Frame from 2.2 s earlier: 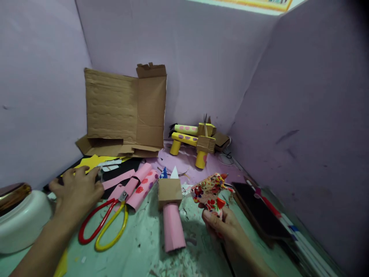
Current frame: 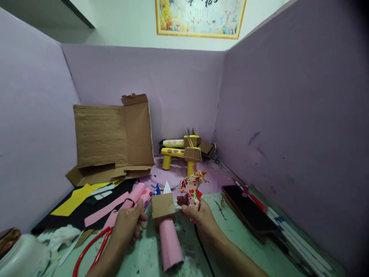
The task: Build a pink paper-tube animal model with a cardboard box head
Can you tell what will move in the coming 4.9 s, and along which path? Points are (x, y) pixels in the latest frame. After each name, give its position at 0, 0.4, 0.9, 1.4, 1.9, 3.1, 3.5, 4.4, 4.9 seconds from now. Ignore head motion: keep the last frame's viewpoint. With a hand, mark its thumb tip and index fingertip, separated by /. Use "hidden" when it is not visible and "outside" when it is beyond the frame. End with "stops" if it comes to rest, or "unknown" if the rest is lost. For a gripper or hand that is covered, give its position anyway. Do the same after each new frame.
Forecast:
floral hot glue gun: (192, 188) (193, 188) (209, 180) (206, 180) (210, 177) (200, 193) (194, 205) (199, 206) (213, 192)
cardboard animal head on pink tube: (164, 215) (166, 213) (159, 205) (149, 201) (155, 206) (159, 198) (159, 200) (160, 198) (162, 194)
left hand: (149, 201)/(145, 218) (161, 204)/(160, 205) (145, 205)/(146, 194) (136, 205)/(135, 190) (142, 221)/(141, 199) (155, 201)/(149, 193) (159, 202)/(152, 195) (162, 205)/(151, 193) (163, 200)/(155, 182)
right hand: (182, 207)/(181, 198) (181, 211)/(177, 200) (195, 200)/(196, 201) (202, 196)/(201, 203) (202, 198)/(199, 199) (202, 209)/(201, 210) (195, 219)/(193, 208) (196, 223)/(199, 224) (210, 205)/(215, 203)

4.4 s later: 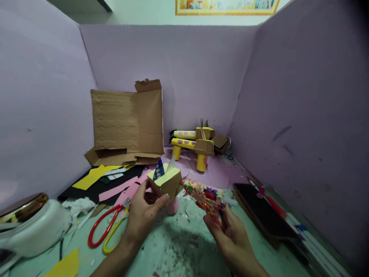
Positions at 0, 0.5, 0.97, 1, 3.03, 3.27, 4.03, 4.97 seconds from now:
floral hot glue gun: (208, 199) (225, 187) (243, 181) (244, 181) (213, 196) stops
cardboard animal head on pink tube: (167, 185) (168, 182) (197, 160) (199, 159) hidden (200, 183) (202, 173) (211, 160)
left hand: (168, 192)/(158, 180) (170, 188)/(163, 170) (193, 161)/(189, 148) (195, 161)/(191, 148) unknown
right hand: (203, 215)/(205, 217) (220, 200)/(225, 198) (232, 192)/(235, 191) (233, 191)/(235, 191) (207, 190)/(199, 160) (216, 189)/(196, 155) (210, 170)/(202, 149) (214, 165)/(216, 146)

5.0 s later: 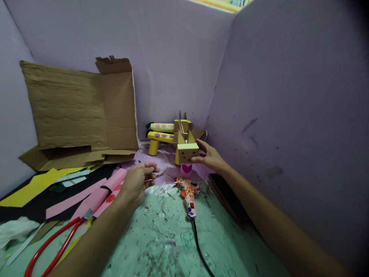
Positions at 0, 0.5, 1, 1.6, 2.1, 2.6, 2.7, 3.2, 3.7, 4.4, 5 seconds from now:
floral hot glue gun: (188, 191) (188, 191) (182, 194) (164, 200) (179, 197) (185, 207) (187, 207) (181, 207) (196, 197) (212, 214) (197, 229)
pink paper tube with red and purple spots: (112, 198) (112, 198) (112, 198) (118, 193) (132, 203) (155, 228) (155, 224) (153, 219) (144, 218) (132, 207) (134, 209)
right hand: (191, 159)/(194, 139) (207, 158)/(208, 148) (183, 198)/(196, 209) (191, 202)/(191, 211) (182, 206)/(183, 196) (177, 211)/(179, 199) (177, 210)/(180, 199) (176, 212)/(180, 204) (186, 200)/(185, 191) (192, 216)/(183, 206) (186, 226)/(180, 222)

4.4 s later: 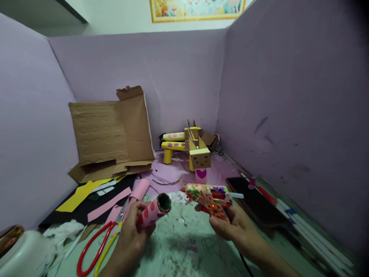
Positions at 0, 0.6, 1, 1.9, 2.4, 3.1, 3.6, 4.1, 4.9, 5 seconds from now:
floral hot glue gun: (209, 198) (203, 210) (203, 210) (203, 212) (202, 214) (201, 218) stops
pink paper tube with red and purple spots: (154, 211) (156, 213) (159, 216) (158, 215) (156, 213) (155, 212) (156, 212) (157, 214) (160, 218) (160, 218)
left hand: (153, 221)/(149, 208) (153, 221)/(156, 206) (148, 228)/(157, 209) (148, 226)/(157, 209) (151, 222)/(156, 207) (151, 219)/(154, 206) (148, 221)/(154, 205) (148, 222)/(155, 207) (145, 227)/(157, 209) (144, 229)/(157, 210)
right hand: (208, 217)/(200, 209) (203, 226)/(198, 224) (204, 227)/(199, 227) (203, 227)/(201, 230) (202, 230)/(205, 235) (201, 234)/(195, 231) (201, 238)/(201, 243) (202, 240)/(188, 222) (201, 239)/(189, 222) (202, 238)/(191, 223)

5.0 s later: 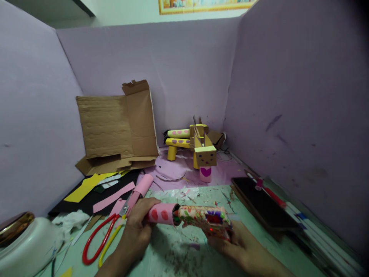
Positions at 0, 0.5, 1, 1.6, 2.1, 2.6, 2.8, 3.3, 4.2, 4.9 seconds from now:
floral hot glue gun: (206, 219) (208, 216) (208, 213) (210, 208) (208, 210) (207, 211) (207, 211) (208, 211) (208, 214) (207, 217)
left hand: (147, 223)/(160, 206) (147, 223)/(160, 205) (148, 220)/(159, 205) (149, 220)/(158, 204) (149, 217)/(157, 203) (150, 215)/(156, 202) (150, 215)/(156, 202) (148, 218)/(158, 203) (146, 220)/(158, 204) (145, 222)/(158, 204)
right hand: (206, 237)/(194, 220) (206, 232)/(199, 226) (205, 227)/(203, 226) (208, 225)/(197, 215) (208, 228)/(199, 222) (208, 229)/(204, 229) (208, 228)/(205, 229) (208, 228)/(208, 232) (208, 229)/(208, 228) (208, 232)/(202, 228)

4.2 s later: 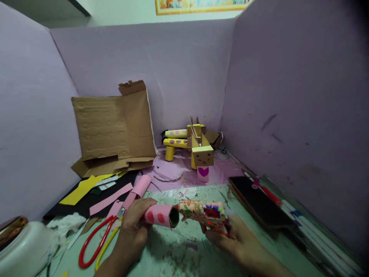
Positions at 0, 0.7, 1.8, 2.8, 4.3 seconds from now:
floral hot glue gun: (205, 213) (204, 217) (193, 199) (188, 203) (188, 203)
pink paper tube with red and purple spots: (161, 215) (161, 215) (147, 200) (165, 221) (155, 223)
left hand: (143, 221)/(156, 205) (142, 223)/(156, 205) (146, 208)/(146, 193) (169, 226)/(173, 223) (154, 218)/(160, 204)
right hand: (205, 229)/(205, 228) (205, 232)/(199, 227) (194, 200)/(198, 210) (158, 215)/(162, 212) (207, 154)/(224, 137)

